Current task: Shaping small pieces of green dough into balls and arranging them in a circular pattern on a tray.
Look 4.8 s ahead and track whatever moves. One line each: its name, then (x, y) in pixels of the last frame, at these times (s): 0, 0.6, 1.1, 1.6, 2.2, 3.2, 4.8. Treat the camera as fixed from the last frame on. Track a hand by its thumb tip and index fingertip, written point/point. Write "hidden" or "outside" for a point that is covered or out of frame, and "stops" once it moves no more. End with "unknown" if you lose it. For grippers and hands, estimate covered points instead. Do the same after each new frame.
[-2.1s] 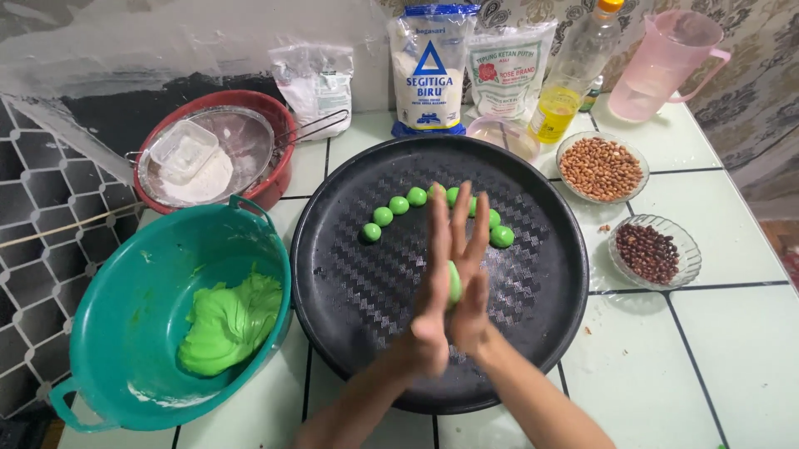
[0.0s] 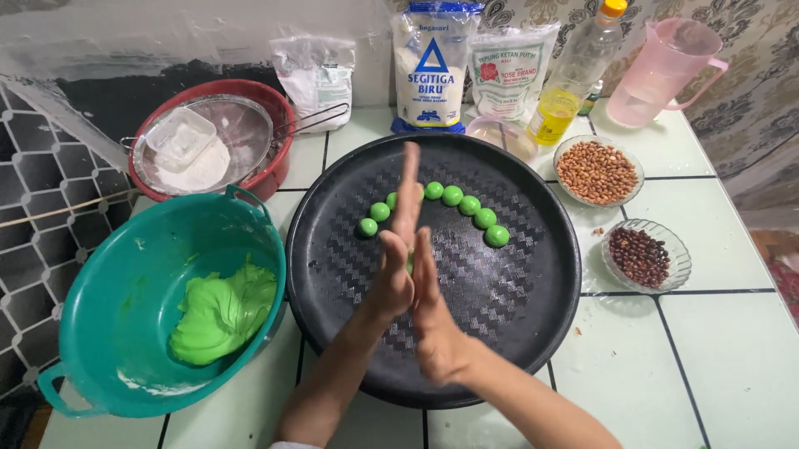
small piece of green dough: (409, 263) (440, 237) (410, 205) (424, 201) (406, 205) (382, 216) hidden
left hand: (388, 246)/(418, 160) (411, 249)/(435, 165) (414, 201)/(418, 185) (411, 197)/(414, 171) (415, 202)/(431, 205) (367, 185)/(375, 178) (428, 261)/(456, 227)
right hand: (430, 341)/(436, 238) (478, 263)/(503, 171) (419, 235)/(437, 169) (437, 218)/(449, 177) (477, 210)/(471, 171) (439, 223)/(431, 191) (485, 219)/(506, 183)

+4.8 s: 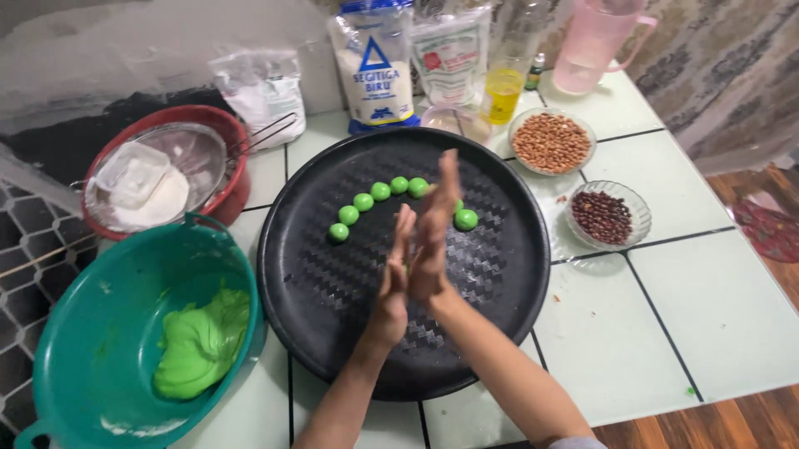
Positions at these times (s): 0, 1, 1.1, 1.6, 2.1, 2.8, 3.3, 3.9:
small piece of green dough: hidden (353, 211) (357, 210) (388, 186) (345, 228) (386, 259) (386, 259) hidden
left hand: (385, 251)/(412, 215) (360, 210)/(341, 153) (328, 213)/(340, 151) (300, 194)/(342, 151) (302, 210)/(347, 220) (358, 215)/(350, 174) (340, 211)/(336, 172) (358, 213)/(354, 182)
right hand: (432, 202)/(449, 163) (377, 222)/(374, 184) (364, 232)/(363, 181) (394, 208)/(389, 171) (360, 263)/(357, 210) (441, 140)/(435, 124) (437, 95)/(438, 106) (406, 273)/(400, 273)

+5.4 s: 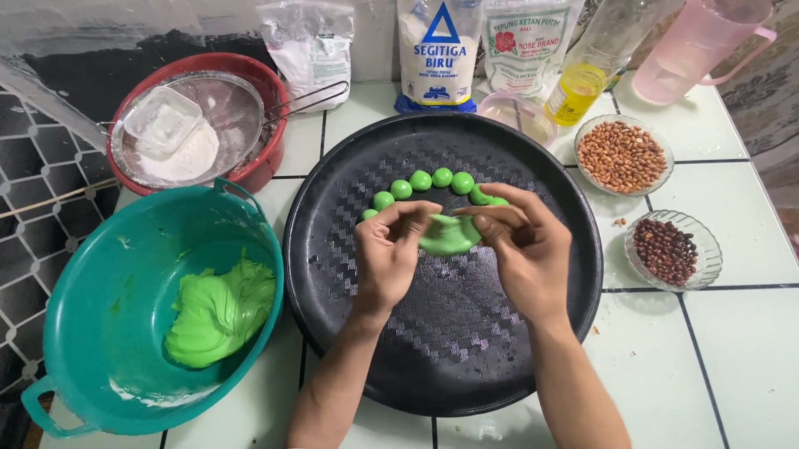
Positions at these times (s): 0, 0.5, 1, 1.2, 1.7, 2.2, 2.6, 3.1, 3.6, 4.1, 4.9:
small piece of green dough: (449, 233) (449, 214) (429, 219) (440, 221) (460, 222) (453, 216) (439, 222) (439, 221) (447, 219) (420, 221) (433, 225)
left hand: (437, 215)/(439, 209) (425, 207)/(444, 196) (423, 210)/(431, 193) (450, 225)/(442, 195) (476, 249)/(458, 187) (440, 224)/(460, 197) (449, 223)/(453, 200) (445, 216)/(444, 193) (424, 209)/(441, 190) (413, 208)/(423, 187) (419, 205)/(424, 186)
right hand: (472, 219)/(476, 189) (475, 216)/(477, 186) (453, 233)/(474, 179) (452, 232)/(487, 177) (460, 226)/(488, 192) (454, 232)/(474, 185) (452, 237)/(467, 185) (458, 223)/(476, 184) (463, 215)/(470, 200) (447, 240)/(459, 240) (448, 232)/(466, 186)

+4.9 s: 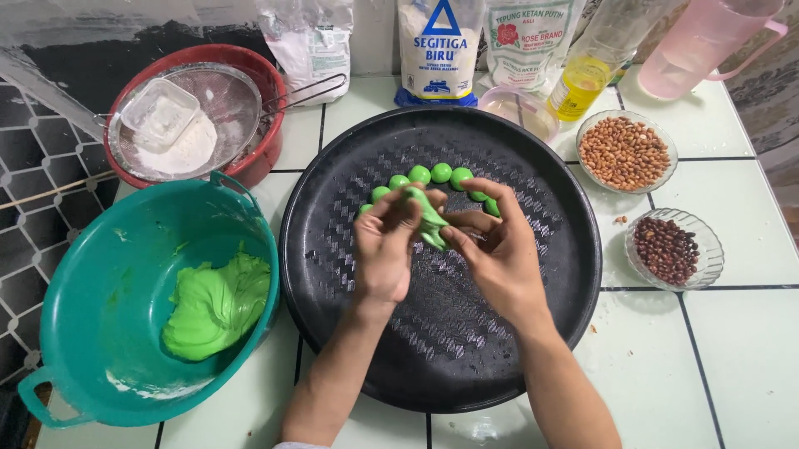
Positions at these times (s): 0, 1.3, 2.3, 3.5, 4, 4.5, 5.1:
small piece of green dough: (428, 221) (450, 213) (454, 209) (380, 211) (375, 222) (380, 226) (499, 191)
left hand: (414, 200)/(420, 181) (449, 231)/(460, 194) (442, 229)/(424, 163) (355, 191)/(396, 223) (362, 182)/(381, 233) (372, 185)/(379, 244) (351, 187)/(422, 151)
right hand: (443, 228)/(462, 181) (446, 232)/(458, 184) (463, 222)/(482, 192) (456, 219)/(447, 179) (464, 216)/(467, 166) (446, 224)/(440, 188) (505, 205)/(507, 173)

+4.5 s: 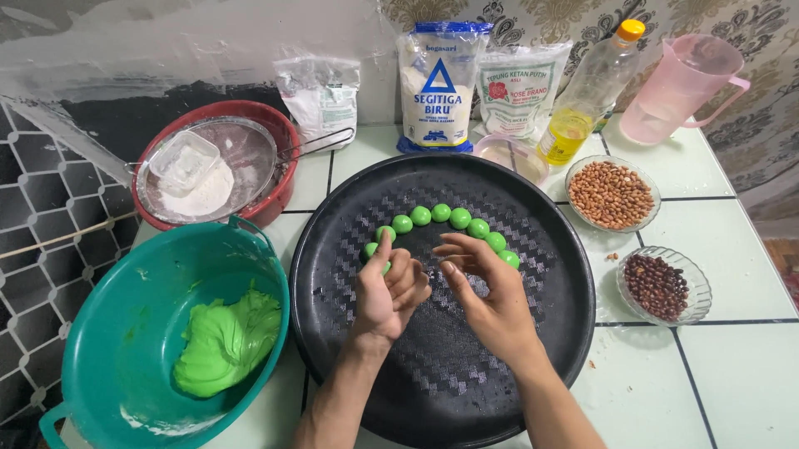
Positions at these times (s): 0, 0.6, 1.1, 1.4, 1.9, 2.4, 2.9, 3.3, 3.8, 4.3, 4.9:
small piece of green dough: (386, 266) (493, 235) (456, 255) (423, 254) (432, 272) (384, 254) (354, 261) (387, 253) (365, 273) (438, 257) (411, 262)
left hand: (379, 229)/(385, 283) (361, 232)/(424, 198) (470, 279)/(464, 225) (417, 244)/(436, 236) (452, 288)/(454, 240) (341, 235)/(392, 258) (347, 241)/(362, 272) (403, 239)/(403, 208) (347, 245)/(376, 282) (403, 279)/(438, 206) (367, 228)/(404, 242)
right hand: (446, 265)/(441, 232) (499, 248)/(500, 220) (463, 262)/(454, 235) (437, 284)/(451, 212) (446, 277)/(446, 216) (441, 284)/(428, 242) (445, 274)/(435, 236) (448, 264)/(440, 235) (438, 266)/(428, 241) (451, 259)/(440, 243) (429, 275)/(441, 224)

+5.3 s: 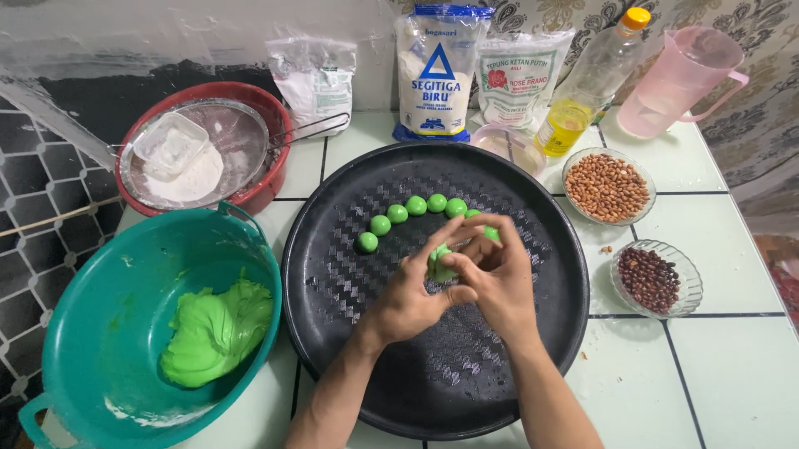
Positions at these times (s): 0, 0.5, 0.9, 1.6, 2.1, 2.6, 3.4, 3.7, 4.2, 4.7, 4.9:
small piece of green dough: (441, 263) (389, 241) (383, 241) (428, 265) (476, 235) (441, 242) (399, 242) (416, 255) (434, 281) (456, 314) (412, 323)
left hand: (476, 294)/(465, 220) (357, 230)/(407, 241) (375, 231)/(399, 238) (358, 279)/(410, 191) (405, 249)/(438, 210) (445, 258)/(440, 202) (366, 222)/(396, 229) (377, 254)/(422, 216) (380, 286)/(457, 245) (389, 345)/(436, 229) (337, 273)/(358, 186)
right hand: (443, 257)/(459, 219) (439, 258)/(431, 236) (439, 257)/(428, 239) (427, 277)/(422, 242) (465, 247)/(461, 220) (436, 273)/(431, 228) (403, 291)/(409, 217) (413, 335)/(412, 238) (475, 265)/(486, 176) (455, 389)/(459, 234) (464, 410)/(414, 290)

